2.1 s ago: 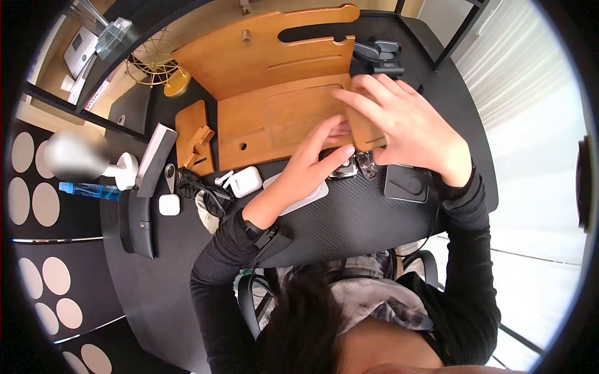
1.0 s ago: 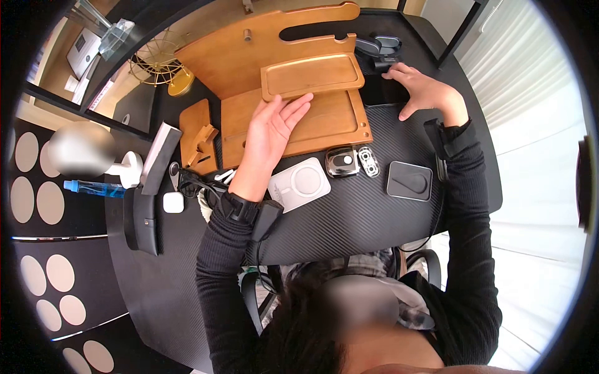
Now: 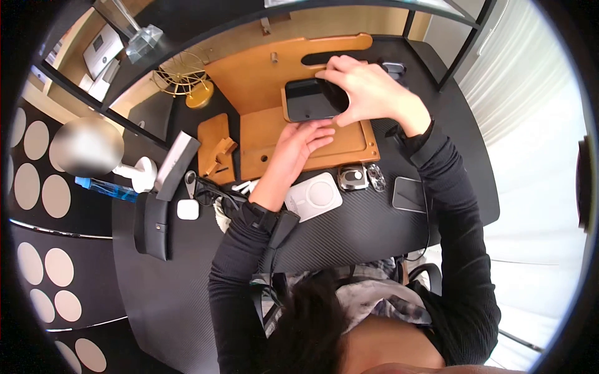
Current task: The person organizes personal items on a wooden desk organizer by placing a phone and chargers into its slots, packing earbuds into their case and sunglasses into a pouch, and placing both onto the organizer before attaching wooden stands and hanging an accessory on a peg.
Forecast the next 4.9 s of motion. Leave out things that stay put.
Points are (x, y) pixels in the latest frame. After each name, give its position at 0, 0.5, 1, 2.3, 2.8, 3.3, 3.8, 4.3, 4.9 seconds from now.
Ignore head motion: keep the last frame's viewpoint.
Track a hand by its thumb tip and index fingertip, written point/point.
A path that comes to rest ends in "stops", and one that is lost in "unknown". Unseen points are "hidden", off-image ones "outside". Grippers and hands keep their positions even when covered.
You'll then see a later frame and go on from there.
dark strapped watch: (393, 70) (393, 70) (387, 75) (370, 62) stops
silver tin lid: (443, 180) (443, 180) (443, 180) hidden (448, 179) (436, 193) (409, 193) (414, 183) (339, 132)
tin base with black insert: (410, 194) (410, 194) (410, 194) (410, 194) (410, 194) (410, 194) (405, 196) (410, 186) (339, 135)
left hand: (313, 122)/(321, 117) (308, 115)/(322, 118) (309, 116)/(319, 123) (295, 113)/(305, 110) (299, 112)/(297, 104) (301, 116)/(277, 98) (302, 116)/(279, 98) (288, 134)/(281, 103) (318, 227)/(326, 193)
right hand: (341, 113)/(323, 73) (347, 113)/(339, 87) (383, 75)/(386, 62) (375, 102)/(382, 108) (448, 192)/(434, 158) (432, 213)/(431, 175) (408, 217)/(403, 179) (408, 205)/(402, 168) (357, 159)/(341, 134)

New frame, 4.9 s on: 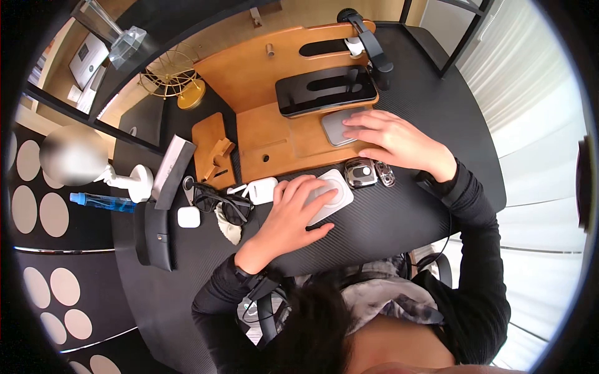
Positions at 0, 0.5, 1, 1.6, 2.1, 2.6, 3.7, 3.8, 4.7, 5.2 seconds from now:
silver tin lid: (344, 126) (340, 116) (348, 113) stops
tin base with black insert: (344, 129) (341, 119) (349, 117) (349, 117) (349, 117) (349, 117) hidden hidden hidden hidden
white magnetic power bank: (325, 195) (323, 196) (324, 194) (321, 185) (321, 185) (321, 185) (332, 146) (330, 142) (317, 140) (317, 140)
black and clear square gadget: (360, 173) (360, 173) (363, 180) (368, 180) (359, 171) (362, 170) (367, 134) (366, 133) (358, 133) (358, 133)
small clear oblong gadget: (385, 174) (385, 174) (386, 171) (389, 168) (376, 150) hidden (372, 146) (372, 145) (364, 146) (359, 147)
white earbud charging case: (263, 191) (263, 191) (263, 191) (263, 191) (263, 191) (263, 191) (263, 191) (263, 191) (263, 191) (267, 203)
left hand: (327, 227)/(334, 192) (324, 217)/(325, 176) (323, 216)/(323, 177) (368, 199)/(362, 159) (370, 191)/(352, 162) (366, 190)/(350, 157) (331, 170)/(331, 138) (331, 163)/(332, 134) (241, 226)/(243, 190) (268, 232)/(265, 217)
right hand: (364, 154)/(346, 128) (354, 144)/(345, 109) (384, 194)/(363, 164) (393, 182)/(381, 158) (382, 173)/(375, 151) (374, 188)/(363, 153) (379, 154)/(372, 136) (380, 153)/(373, 135) (355, 173)/(343, 168) (274, 212)/(255, 203)

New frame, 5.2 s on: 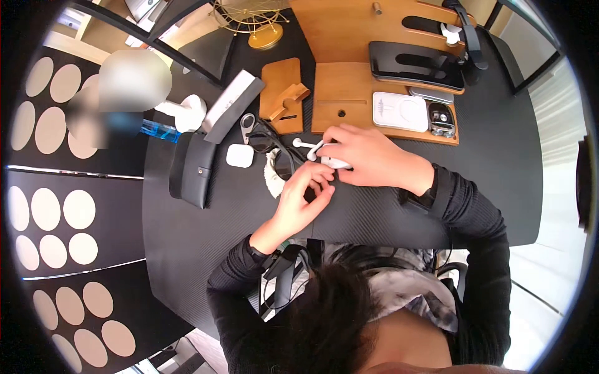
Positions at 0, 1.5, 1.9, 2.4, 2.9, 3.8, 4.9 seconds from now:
white earbud charging case: (336, 160) (307, 179) (309, 174) (320, 177) (323, 177) (323, 174) (324, 189)
white earbud: (314, 152) (326, 150) (328, 153) (333, 167) (329, 159) (331, 157) (330, 181)
left hand: (328, 190)/(331, 174) (309, 175)/(306, 153) (316, 176)/(305, 143) (323, 184)/(316, 157) (319, 186)/(308, 161) (316, 184)/(311, 148) (327, 195)/(327, 176)
right hand: (340, 171)/(324, 156) (327, 157)/(325, 147) (327, 162)/(324, 153) (331, 176)/(326, 166) (330, 171)/(324, 157) (326, 169)/(333, 157) (309, 150)/(309, 149)

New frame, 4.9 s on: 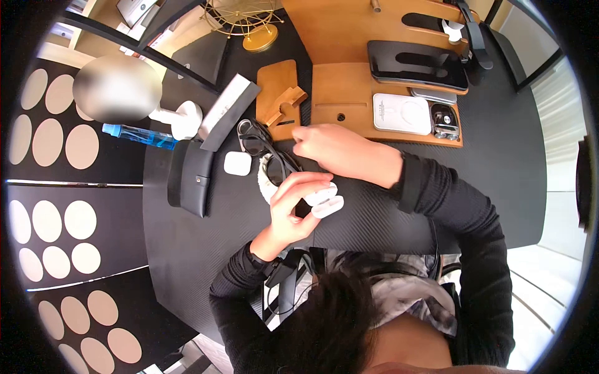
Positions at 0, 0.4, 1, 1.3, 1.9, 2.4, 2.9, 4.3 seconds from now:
white earbud charging case: (324, 199) (321, 194) (323, 199) (319, 196) (320, 190) (406, 181) (396, 169) (350, 95)
white earbud: (309, 155) (317, 159) (311, 192) (310, 191) hidden hidden hidden hidden
small white square charger: (238, 164) (238, 164) (238, 164) (238, 164) (238, 164) (239, 163) (359, 167) hidden
left hand: (328, 204)/(327, 184) (320, 203)/(310, 167) (322, 205)/(311, 167) (317, 201)/(302, 162) (321, 202)/(299, 151) (246, 176)/(241, 151) (367, 180)/(364, 151) (351, 115)/(337, 78)
right hand: (308, 157)/(307, 155) (315, 164)/(298, 157) (322, 198)/(306, 194) (324, 198)/(311, 193) (329, 201)/(314, 190) (412, 191)/(398, 174) (400, 176)/(387, 167) (394, 178)/(384, 160)

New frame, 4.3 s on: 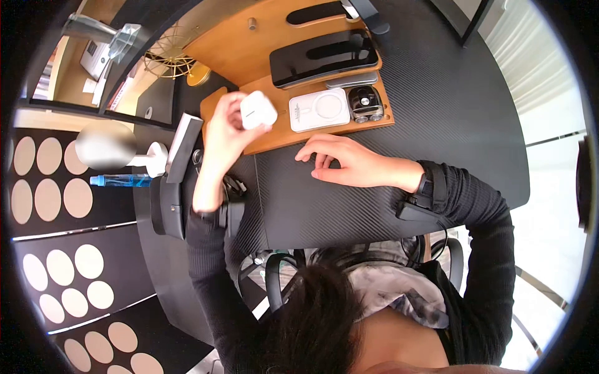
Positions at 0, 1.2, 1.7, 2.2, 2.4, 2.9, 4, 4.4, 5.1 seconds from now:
white earbud charging case: (257, 111) (270, 95) (270, 95) (271, 89) (284, 89) (300, 91) stops
black sunglasses with cleaning cloth: (231, 190) (231, 190) (231, 190) (231, 190) (231, 190) (231, 190) (241, 175) (245, 173) (291, 153)
left hand: (267, 127)/(247, 98) (253, 140)/(224, 110) (232, 160)/(221, 140) (283, 100)/(270, 83) (297, 92)/(281, 78) (315, 90)/(292, 76) (219, 182)/(213, 174) (219, 198)/(216, 182) (173, 209)/(160, 202)
right hand: (316, 175)/(302, 160) (319, 177)/(305, 171) (273, 165)/(266, 158) (323, 137)/(314, 120) (323, 127)/(316, 92) (325, 133)/(318, 102) (234, 196)/(231, 163) (241, 185)/(237, 167) (282, 176)/(276, 161)

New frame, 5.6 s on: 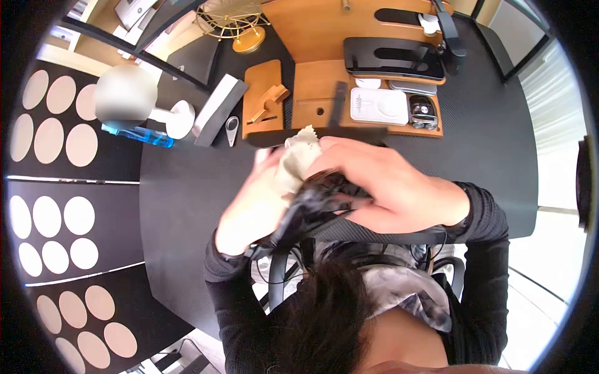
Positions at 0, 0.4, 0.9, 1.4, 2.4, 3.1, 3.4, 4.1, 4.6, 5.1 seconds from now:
black sunglasses with cleaning cloth: (320, 192) (345, 120) (361, 145) (362, 152) (341, 112) hidden hidden hidden hidden hidden
black leather glasses pouch: (314, 140) (358, 161) (366, 148) (361, 157) (340, 115) (313, 126) (327, 139) (340, 139) (328, 116) (311, 47)
left hand: (300, 192)/(301, 177) (350, 193)/(361, 188) (356, 185)/(361, 179) (360, 181)/(356, 171) (322, 138)/(328, 108) (297, 130)/(319, 126) (315, 142)/(328, 121) (339, 164)/(319, 119) (307, 140)/(304, 101) (231, 118)/(206, 101)
right hand: (335, 204)/(310, 175) (370, 136)/(364, 112) (380, 157)/(388, 146) (386, 174)/(388, 165) (386, 114)/(366, 83) (386, 172)/(382, 155) (368, 178)/(362, 147) (355, 157)/(370, 151) (352, 126)/(340, 87) (324, 40)/(311, 22)

